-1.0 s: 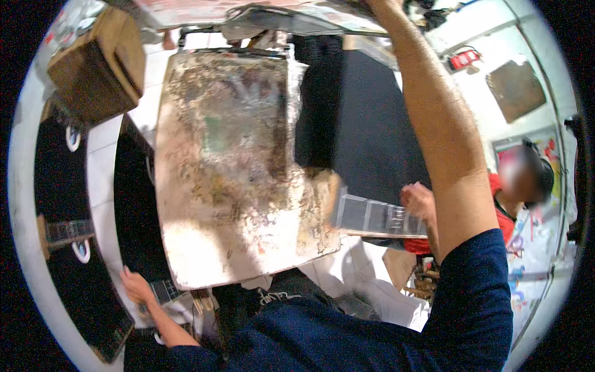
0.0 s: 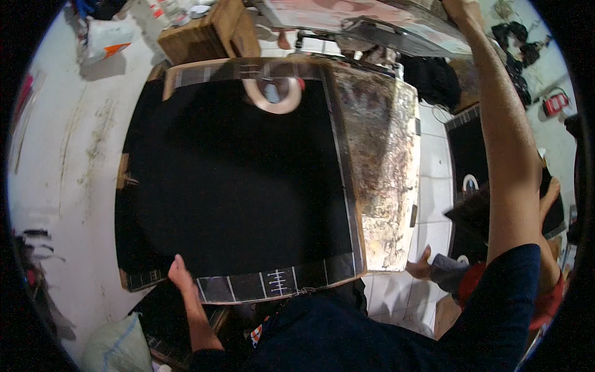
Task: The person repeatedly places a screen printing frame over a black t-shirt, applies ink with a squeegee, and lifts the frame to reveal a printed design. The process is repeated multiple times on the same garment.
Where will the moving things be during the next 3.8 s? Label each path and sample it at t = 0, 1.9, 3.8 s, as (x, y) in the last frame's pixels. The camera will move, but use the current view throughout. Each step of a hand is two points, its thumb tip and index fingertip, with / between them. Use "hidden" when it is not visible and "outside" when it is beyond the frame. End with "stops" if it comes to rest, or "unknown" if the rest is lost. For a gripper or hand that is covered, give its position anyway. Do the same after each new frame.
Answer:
wooden screen printing frame: (367, 23) (344, 5) hidden
board with black printed fabric: (251, 181) (322, 179) (335, 167)
left hand: (177, 255)/(185, 257) (249, 225)/(231, 216) (399, 223)/(406, 206)

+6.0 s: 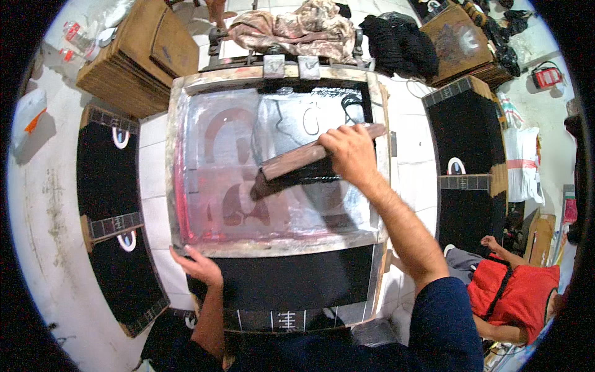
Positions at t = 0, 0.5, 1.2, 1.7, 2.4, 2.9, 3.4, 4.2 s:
wooden screen printing frame: (277, 163) (279, 165) (275, 167) (279, 164) (276, 165) (275, 164) (267, 190) (276, 2)
wooden squeegee: (321, 153) (321, 89) (318, 90) (323, 178) (327, 172) (318, 79) (384, 291) (384, 291)
left hand: (186, 247)/(170, 246) (183, 247)/(169, 248) (184, 248)/(170, 248) (203, 246)/(172, 241) (201, 252)/(168, 238) (202, 253)/(166, 238) (155, 243)/(103, 221) (230, 289)/(233, 291)
right hand: (334, 151)/(325, 144) (328, 96)/(326, 84) (325, 98)/(323, 82) (337, 175)/(331, 163) (337, 165)/(334, 146) (325, 77)/(325, 52) (390, 204)/(404, 186) unknown

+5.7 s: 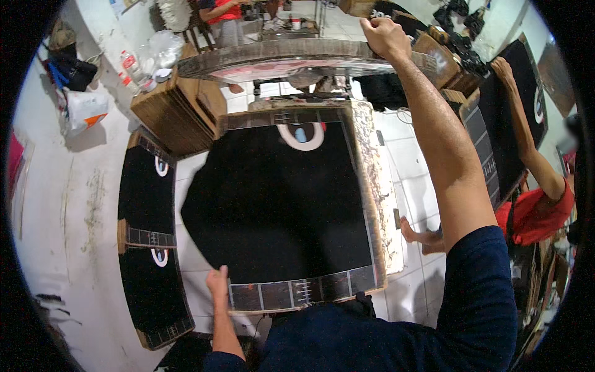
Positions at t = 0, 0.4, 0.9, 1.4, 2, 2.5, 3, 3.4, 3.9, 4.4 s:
wooden screen printing frame: (307, 63) (308, 59) (298, 53) (309, 96) (305, 163) (306, 166) (304, 165) (302, 169) (305, 164) (304, 163)
wooden squeegee: (335, 72) (335, 72) (335, 72) (335, 72) (328, 101) (325, 102) (334, 137) (326, 108) (337, 149) (338, 138)
board with black printed fabric: (284, 205) (316, 202) (312, 200) (323, 194) stops
left hand: (221, 267)/(220, 277) (251, 266)/(236, 269) (249, 259)/(229, 255) (232, 207)/(220, 200) (225, 221)/(219, 227) (234, 219)/(221, 223) (235, 219)/(223, 222) (232, 221)/(221, 225) (255, 221)/(223, 214) (251, 223)/(223, 211)
right hand: (362, 23)/(369, 23) (361, 14)/(369, 25) (363, 4)/(371, 11) (367, 67)/(370, 73) (338, 120)/(341, 99) (329, 109)/(326, 100) (341, 144)/(338, 136) (331, 115)/(329, 107) (343, 154)/(340, 147) (343, 142)/(340, 132)

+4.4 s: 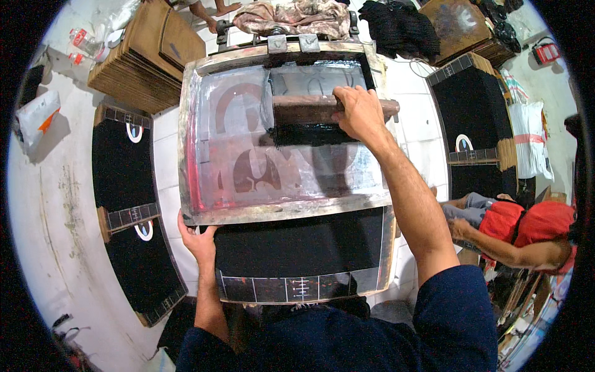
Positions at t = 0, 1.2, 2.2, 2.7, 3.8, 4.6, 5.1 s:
wooden screen printing frame: (284, 135) (285, 65) outside outside (242, 1) (279, 1) (288, 124)
wooden squeegee: (332, 110) (316, 56) stops
board with black printed fabric: hidden hidden (186, 211) (106, 256) (292, 186) (292, 182) (306, 245)
left hand: (217, 221)/(183, 208) (159, 198)/(143, 189) (169, 263)/(168, 263) (93, 358)/(92, 352) (223, 266)/(208, 266) (221, 244)/(196, 234) (185, 195)/(203, 185)
right hand: (339, 115)/(335, 100) (408, 30)/(415, 36) outside unknown

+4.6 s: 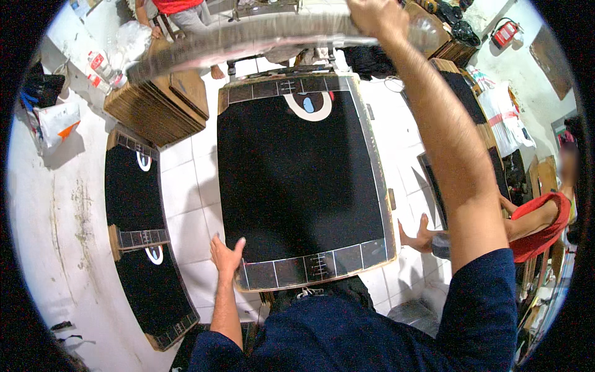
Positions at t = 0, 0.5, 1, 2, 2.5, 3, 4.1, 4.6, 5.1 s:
wooden screen printing frame: (279, 39) (293, 132) (293, 140) stops
board with black printed fabric: (299, 177) (318, 224) stops
white jar of black ink: hidden hidden (335, 211) (407, 165) (363, 149) (313, 134) (275, 119) (302, 115) (351, 108)
pink-handled ink spatula: hidden hidden (338, 215) (422, 177) (399, 144) (348, 127) (344, 115) (364, 115) (367, 104)
left hand: (241, 236)/(217, 231) (211, 190)/(224, 187) (327, 218)/(324, 224) (372, 204)/(370, 198) (357, 171)/(345, 134) (310, 156)/(291, 122) (279, 141)/(250, 117) (286, 139)/(284, 103) (354, 133)/(328, 103)
right hand: outside/(358, 1) (384, 169)/(383, 164) (368, 214)/(369, 212) (397, 180)/(406, 158) (391, 156)/(391, 140) (348, 123)/(342, 127) (358, 115)/(355, 113) (379, 119)/(374, 116) (362, 122)/(365, 96)

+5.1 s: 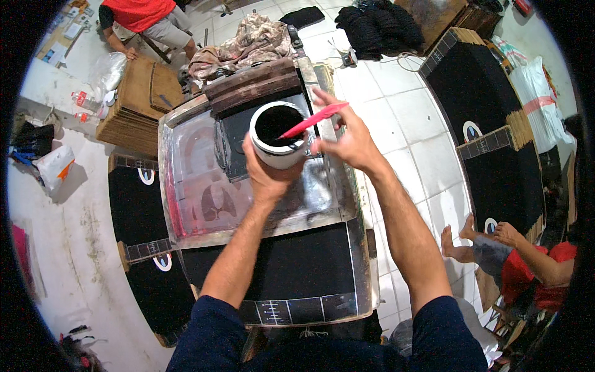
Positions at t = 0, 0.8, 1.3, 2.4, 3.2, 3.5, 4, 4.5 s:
wooden squeegee: (253, 87) (253, 87) (253, 87) (253, 87) (253, 87) (253, 87) (252, 86) (265, 125)
white jar of black ink: (279, 135) (342, 220) (334, 215) (334, 215) (334, 215) hidden hidden hidden
pink-handled ink spatula: (311, 121) (335, 225) (336, 227) (336, 227) (336, 227) hidden hidden hidden
small clear bottle with purple tip: hidden (311, 197) hidden (380, 169) hidden hidden hidden hidden
left hand: (307, 161)/(259, 126) (292, 245)/(257, 225) (298, 254)/(262, 231) (300, 242)/(285, 221) (297, 249)/(266, 227) (294, 248)/(278, 226) (314, 237)/(300, 216) (191, 249)/(179, 250)
right hand: (306, 150)/(313, 105) (339, 239)/(337, 218) (318, 206)/(314, 186) (365, 166)/(369, 159) (305, 209)/(304, 200) (364, 147)/(366, 140) (262, 90)/(252, 68) (276, 128)/(269, 113)

